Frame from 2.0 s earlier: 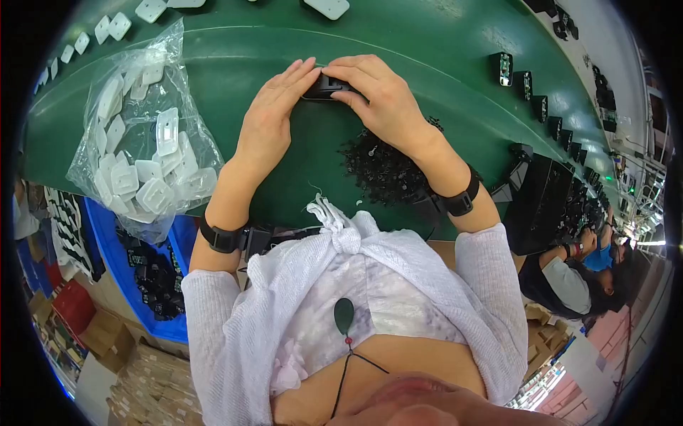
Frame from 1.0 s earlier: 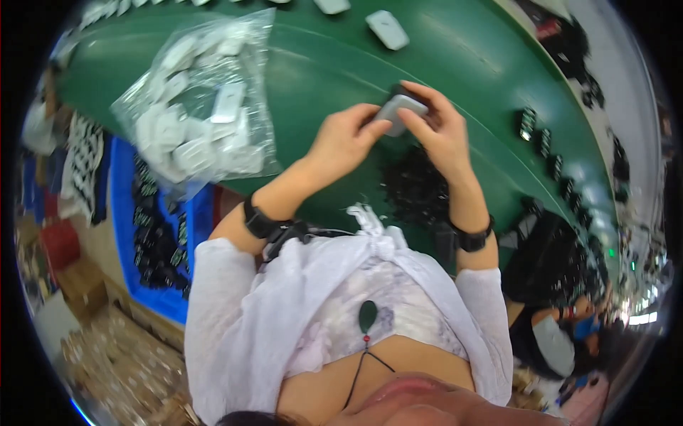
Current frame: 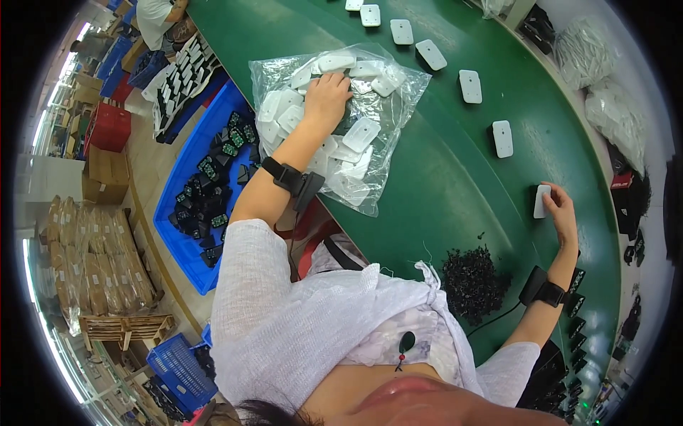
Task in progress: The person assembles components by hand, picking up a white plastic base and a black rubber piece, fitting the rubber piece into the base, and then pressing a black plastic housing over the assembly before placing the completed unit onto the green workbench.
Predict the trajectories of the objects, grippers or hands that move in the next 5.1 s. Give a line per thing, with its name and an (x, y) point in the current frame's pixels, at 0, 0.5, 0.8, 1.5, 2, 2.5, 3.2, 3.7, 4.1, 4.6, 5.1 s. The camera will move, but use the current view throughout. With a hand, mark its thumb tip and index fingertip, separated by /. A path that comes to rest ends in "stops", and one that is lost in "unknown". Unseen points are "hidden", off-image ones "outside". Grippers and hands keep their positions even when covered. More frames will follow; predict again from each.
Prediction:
white plastic base: (541, 201) (541, 198) (532, 183) stops
black plastic housing: (534, 199) (532, 197) (520, 186) stops
white plastic base: hidden hidden hidden (358, 96) (397, 131) (454, 159) (491, 246) (498, 249) (503, 252) (508, 243) (512, 244)
left hand: (351, 97)/(348, 79) (333, 92)/(326, 70) (342, 79)/(326, 57) (346, 101)/(346, 90) (383, 126)/(397, 118) (443, 144)/(449, 134) (484, 235)/(504, 237) (496, 252)/(501, 250) (500, 253)/(509, 247) (496, 242)/(493, 240) (500, 247)/(495, 241)
right hand: (544, 194)/(542, 184) (552, 190)/(550, 181) (572, 219)/(572, 210) (546, 298)/(548, 292) (490, 302)/(497, 302) (501, 299)/(503, 302) (504, 244)/(512, 235) (510, 256)/(510, 254) (513, 259)/(512, 259) (503, 253)/(504, 254) (509, 249)/(509, 251)

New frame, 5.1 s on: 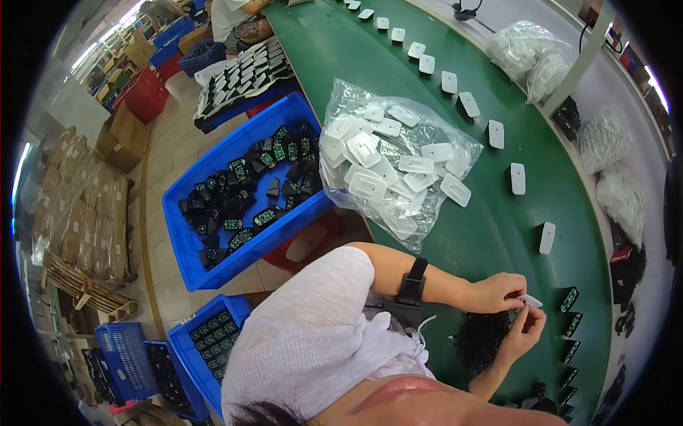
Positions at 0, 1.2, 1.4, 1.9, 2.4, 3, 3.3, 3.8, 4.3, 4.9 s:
white plastic base: (529, 300) (524, 299) (520, 298) (517, 304) (493, 251) (492, 251) (494, 266) hidden hidden (518, 292)
black plastic housing: (568, 299) (568, 299) (568, 299) (568, 299) (568, 299) (541, 328) (537, 303) (499, 266) (498, 263) (537, 289)
small black rubber piece: hidden (515, 300) (512, 299) (513, 301) (497, 246) (493, 250) (494, 265) hidden hidden hidden
left hand: (519, 302)/(515, 297) (513, 299)/(517, 298) (511, 298)/(512, 297) (512, 299)/(513, 298) (508, 234)/(507, 236) (483, 258)/(503, 240) (480, 258)/(505, 254) (473, 249)/(498, 253) (478, 253)/(501, 242) (510, 292)/(508, 289)
right hand: (525, 306)/(525, 308) (518, 306)/(519, 308) (514, 303)/(515, 307) (514, 307)/(522, 309) (546, 281)/(560, 286) (536, 329)/(550, 325) (530, 308)/(544, 298) (494, 272)/(505, 258) (495, 260)/(505, 247) (524, 299)/(535, 281)

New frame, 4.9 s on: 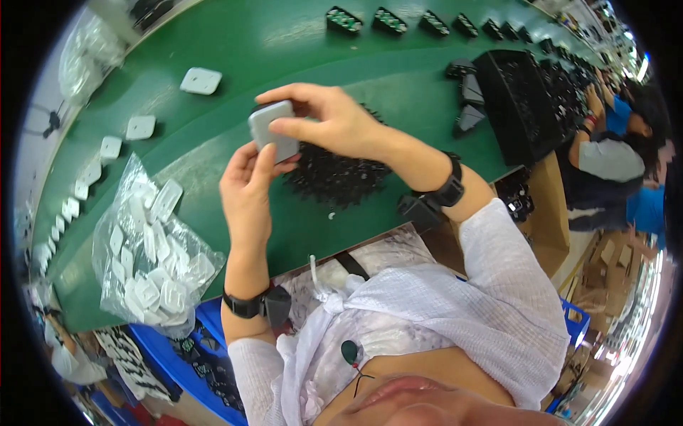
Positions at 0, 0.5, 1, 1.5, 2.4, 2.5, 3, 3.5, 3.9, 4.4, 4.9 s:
white plastic base: (273, 130) (272, 101) (297, 38) (277, 50) stops
black plastic housing: (267, 105) (261, 81) (288, 49) (274, 62) stops
white plastic base: (165, 200) (165, 200) (171, 196) (159, 195) (248, 116) (248, 117) (277, 124) (281, 121) (287, 126) (295, 123) (296, 126)
small black rubber piece: hidden hidden hidden hidden hidden hidden (320, 95) (288, 129) stops
left hand: (269, 144)/(273, 138) (272, 146)/(266, 129) (170, 201)/(153, 202) (157, 197)/(147, 184) (234, 123)/(240, 96) (233, 123)/(238, 96) (272, 130)/(270, 119) (284, 138)/(285, 124) (285, 146)/(288, 126) (293, 138)/(291, 131) (286, 136)/(287, 132)
right hand: (277, 128)/(261, 103) (278, 89)/(270, 65) (290, 36)/(282, 31) (389, 95)/(386, 88) (397, 145)/(399, 140) (398, 141)/(401, 136) (329, 96)/(321, 84) (300, 128)/(295, 123) (301, 136)/(304, 133) (306, 129)/(310, 126) (303, 126)/(312, 103)

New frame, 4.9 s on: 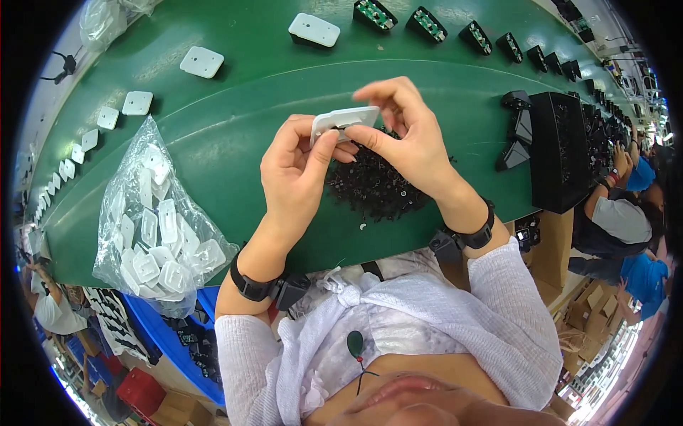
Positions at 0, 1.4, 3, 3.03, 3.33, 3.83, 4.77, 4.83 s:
white plastic base: (345, 124) (345, 130) (272, 131) (272, 131) hidden hidden (314, 45) (319, 39)
black plastic housing: (375, 15) (375, 15) (269, 124) (266, 126) (264, 133) (273, 126) (304, 28) (308, 24)
left hand: (332, 133)/(333, 128) (334, 134)/(334, 131) (250, 147)/(244, 108) (248, 148)/(246, 109) (243, 154)/(252, 117) (271, 146)/(256, 111) (269, 165)/(267, 144) (257, 173)/(255, 152)
right hand: (352, 124)/(366, 99) (345, 137)/(351, 117) (306, 109)/(286, 85) (299, 113)/(277, 90) (290, 121)/(266, 104) (291, 113)/(270, 94) (325, 29)/(312, 14) (329, 28)/(317, 7)

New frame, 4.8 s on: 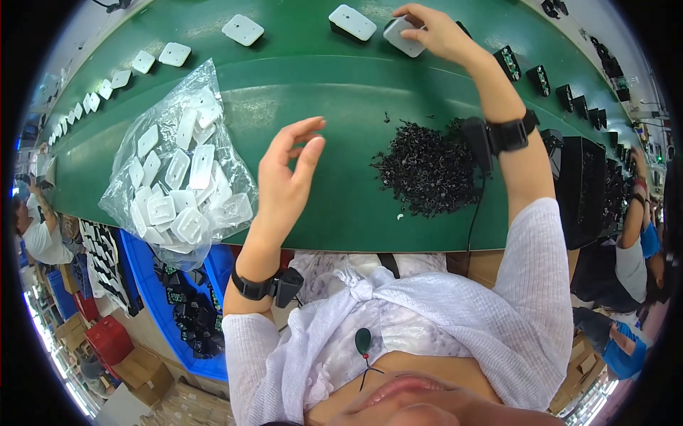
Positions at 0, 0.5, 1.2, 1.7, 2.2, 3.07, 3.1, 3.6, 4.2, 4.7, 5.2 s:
black plastic housing: (400, 21) (388, 34) stops
white plastic base: hidden (186, 131) (191, 89) (389, 87) (406, 122) (405, 115) (405, 115) (402, 115) (408, 120) (327, 105) (350, 101)
black plastic housing: (467, 43) (467, 43) (467, 43) (467, 43) (467, 43) (467, 43) (467, 43) (467, 43) (467, 43) (418, 27) (447, 79)
small black rubber piece: hidden hidden hidden hidden (404, 121) (398, 119) (398, 119) (399, 123) (396, 118) (322, 99) (348, 99)
left hand: (313, 140)/(314, 122) (189, 147)/(182, 141) (186, 114)/(186, 112) (372, 102)/(376, 77) (390, 130)/(399, 114) (390, 126)/(391, 110) (391, 128)/(391, 114) (391, 124)/(389, 122) (382, 113)/(388, 105) (315, 82)/(308, 77) (330, 117)/(329, 82)
right hand: (403, 34)/(395, 14) (404, 20)/(414, 4) (385, 117)/(390, 111) (430, 112)/(423, 102) (417, 128)/(418, 124) (411, 129)/(413, 130) (411, 129)/(413, 129) (410, 129)/(422, 117) (403, 125)/(413, 120) (403, 29)/(415, 12) (449, 85)/(448, 63)

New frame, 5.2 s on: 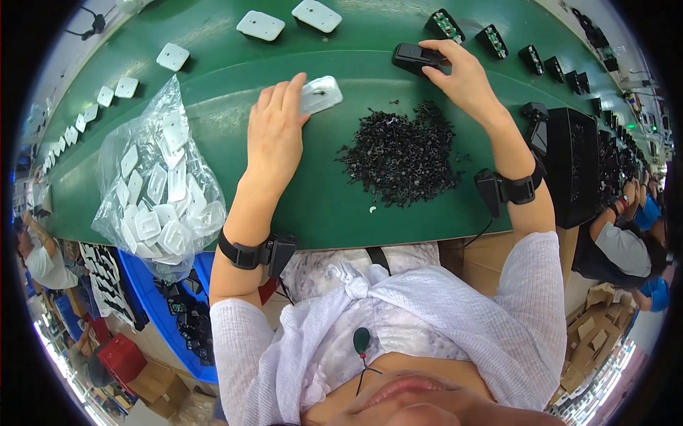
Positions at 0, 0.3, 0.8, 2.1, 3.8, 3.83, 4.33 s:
white plastic base: (318, 95) (319, 104) hidden (358, 10) (337, 7) stops
black plastic housing: (418, 60) (327, 85) (316, 101) (339, 7) (333, 19) stops
white plastic base: hidden hidden hidden (179, 132) (341, 90) (341, 90) (364, 111)
left hand: (301, 114)/(295, 78) (294, 111)/(297, 70) (289, 125)/(311, 87) (177, 136)/(167, 125) (326, 87)/(324, 59) (325, 87)/(325, 62) (358, 108)/(361, 93)
right hand: (424, 66)/(422, 42) (354, 89)/(339, 61) (341, 109)/(321, 84) (355, 8)/outside (427, 114)/(432, 108) (429, 113)/(432, 106) (403, 92)/(403, 89)

